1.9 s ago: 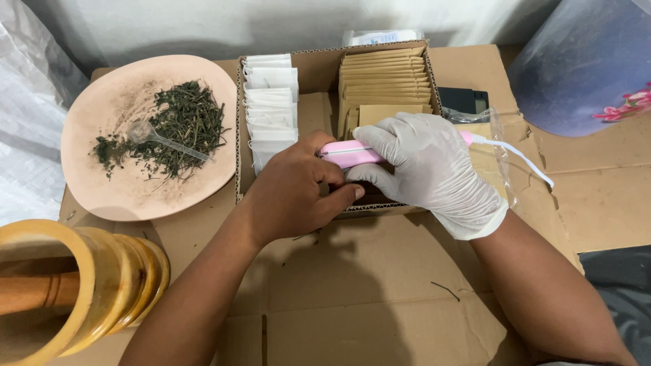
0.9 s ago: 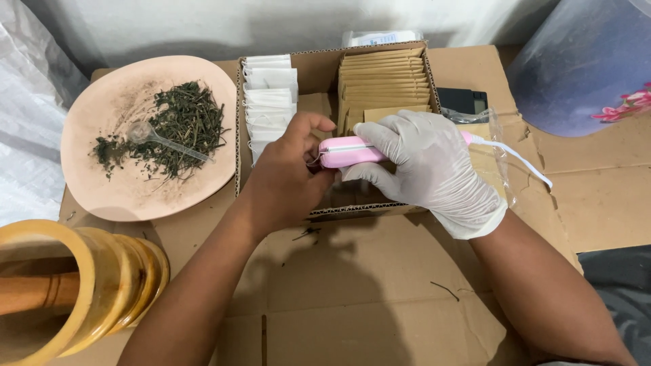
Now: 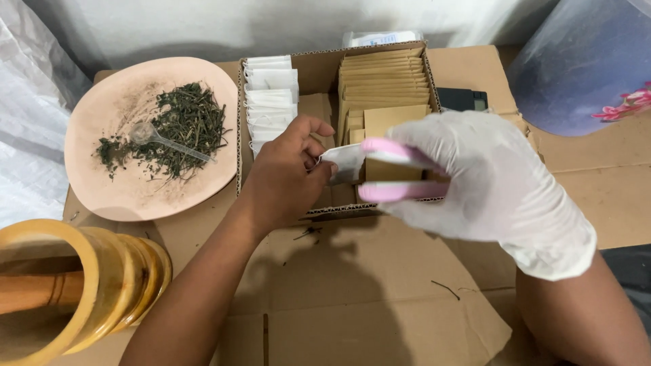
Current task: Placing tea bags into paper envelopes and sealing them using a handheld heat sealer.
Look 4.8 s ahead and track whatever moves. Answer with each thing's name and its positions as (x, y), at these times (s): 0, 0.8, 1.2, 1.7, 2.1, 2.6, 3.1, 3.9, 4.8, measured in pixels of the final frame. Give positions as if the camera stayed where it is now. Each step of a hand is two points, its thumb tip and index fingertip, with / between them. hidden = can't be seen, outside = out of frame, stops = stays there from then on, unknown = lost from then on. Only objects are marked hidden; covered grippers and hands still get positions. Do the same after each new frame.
pink handheld heat sealer: (422, 173) (401, 258) stops
filled white tea bag: (344, 164) (347, 164) (347, 167) (350, 168) (349, 169) (352, 166) (355, 181) (373, 118) (360, 162)
brown paper envelope: (395, 137) (395, 137) (395, 137) (395, 137) (385, 152) (386, 156) (353, 156) (330, 153) (332, 155)
left hand: (330, 168)/(329, 139) (331, 167)/(330, 138) (331, 169)/(330, 142) (333, 170)/(333, 144) (333, 171)/(334, 145) (335, 171)/(338, 151) (341, 174)/(350, 171) (319, 147)/(311, 138) (327, 150)/(318, 121)
right hand: (377, 194)/(391, 165) (468, 219)/(387, 227) (355, 226)/(362, 220) (392, 146)/(385, 97) (394, 144)/(384, 103) (390, 134)/(389, 129) (355, 144)/(356, 130) (387, 116)/(398, 124) (369, 153)/(366, 153)

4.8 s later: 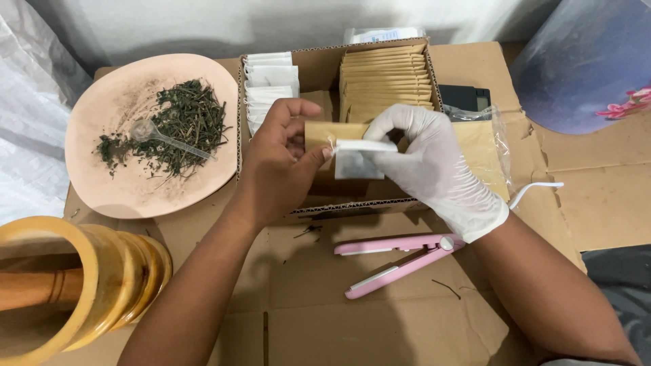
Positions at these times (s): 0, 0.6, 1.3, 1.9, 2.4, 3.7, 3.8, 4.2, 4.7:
brown paper envelope: (331, 153) (328, 162) (338, 165) (335, 165) (336, 165) (334, 166) (334, 167) (332, 169) (325, 155)
left hand: (327, 148)/(318, 117) (333, 155)/(311, 137) (319, 138)/(329, 127) (319, 143)/(329, 137) (317, 141)/(327, 141) (321, 146)/(328, 146) (321, 146)/(329, 146) (328, 149)/(337, 133) (308, 140)/(318, 124)
right hand: (370, 150)/(367, 151) (367, 156)/(372, 156) (385, 153)/(378, 149) (382, 154)/(378, 151) (380, 153)/(377, 151) (381, 157)/(374, 157) (380, 156)/(372, 157) (362, 156)/(354, 147) (361, 152)/(360, 143)

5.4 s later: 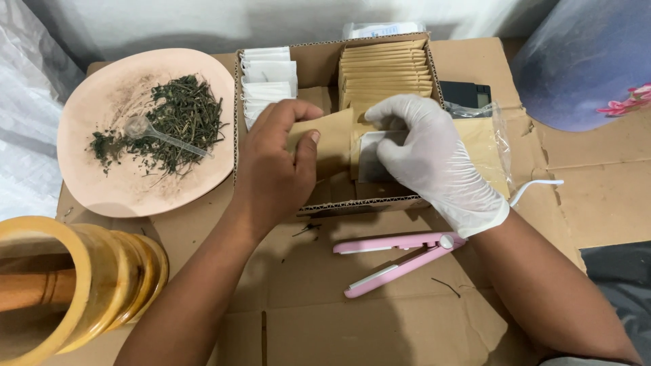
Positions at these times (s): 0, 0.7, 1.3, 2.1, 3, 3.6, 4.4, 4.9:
filled white tea bag: (375, 156) (380, 178) stops
brown paper envelope: (325, 147) (339, 156) (339, 162) (340, 168) (344, 165) (344, 172) stops
left hand: (308, 134)/(316, 119) (326, 142)/(332, 126) (336, 153)/(328, 116) (340, 155)/(324, 123) (333, 142)/(336, 127) (338, 147)/(344, 143) (336, 148)/(345, 147) (334, 144)/(332, 152)
right hand: (373, 140)/(369, 120) (354, 146)/(347, 104) (354, 144)/(358, 108) (352, 147)/(344, 136) (356, 143)/(360, 95) (356, 143)/(355, 102) (354, 143)/(356, 104) (348, 153)/(346, 141)

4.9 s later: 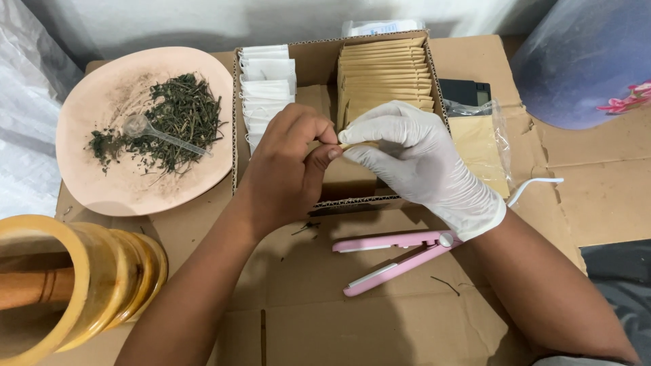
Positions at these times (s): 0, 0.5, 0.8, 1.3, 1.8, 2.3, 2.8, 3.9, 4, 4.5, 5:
brown paper envelope: (346, 173) (350, 175) (350, 174) (342, 166) (345, 168) (333, 162) (331, 170) (333, 157) (333, 157) (340, 165) (338, 160)
left hand: (332, 142)/(330, 151) (344, 160)/(338, 156) (351, 182)/(340, 164) (358, 173)/(329, 167) (343, 165)/(348, 156) (331, 179)/(342, 128) (333, 204)/(344, 119) (333, 205)/(344, 163) (334, 204)/(345, 159) (334, 192)/(350, 147) (332, 195)/(349, 160)
right hand: (347, 152)/(344, 140) (352, 146)/(355, 152) (356, 149)/(357, 155) (357, 147)/(361, 153) (366, 168)/(358, 160) (365, 157)/(350, 156) (354, 152)/(326, 128) (338, 176)/(364, 174) (341, 176)/(373, 177) (354, 174)/(369, 157) (350, 178)/(350, 180)

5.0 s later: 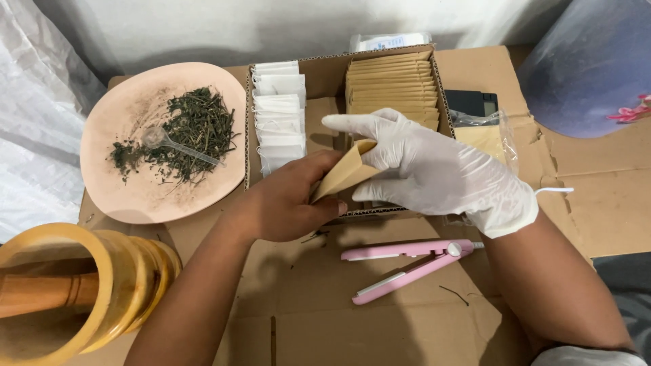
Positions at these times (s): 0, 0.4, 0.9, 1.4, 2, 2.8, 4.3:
left hand: (340, 206)/(356, 171) (343, 201)/(348, 182) (345, 211)/(356, 138) (347, 209)/(360, 132) (348, 215)/(362, 150) (351, 208)/(364, 159) (359, 174)/(297, 107)
right hand: (358, 190)/(358, 192) (350, 199)/(343, 192) (363, 177)/(338, 148) (365, 173)/(348, 164) (388, 178)/(335, 143) (374, 175)/(369, 187) (337, 178)/(315, 180)

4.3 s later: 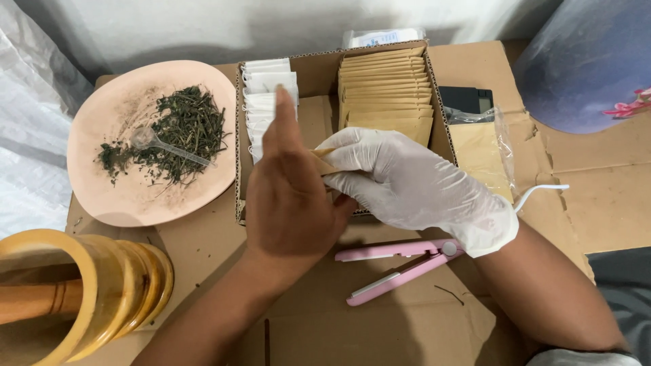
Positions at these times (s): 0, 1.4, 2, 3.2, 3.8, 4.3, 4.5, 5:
filled white tea bag: (376, 193) (376, 193) (376, 193) (382, 184) (368, 145) (365, 106) (360, 109) (359, 120)
left hand: (352, 173)/(285, 104) (354, 188)/(309, 131) (361, 188)/(310, 135) (365, 194)/(309, 141) (367, 196)/(308, 140) (367, 196)/(308, 139) (368, 195)/(308, 134) (369, 194)/(309, 115)
right hand: (328, 177)/(306, 180) (340, 143)/(375, 171) (356, 145)/(340, 139) (378, 167)/(374, 156) (388, 127)/(379, 137) (397, 72)/(397, 62) (394, 75)/(393, 68) (375, 93)/(375, 68)

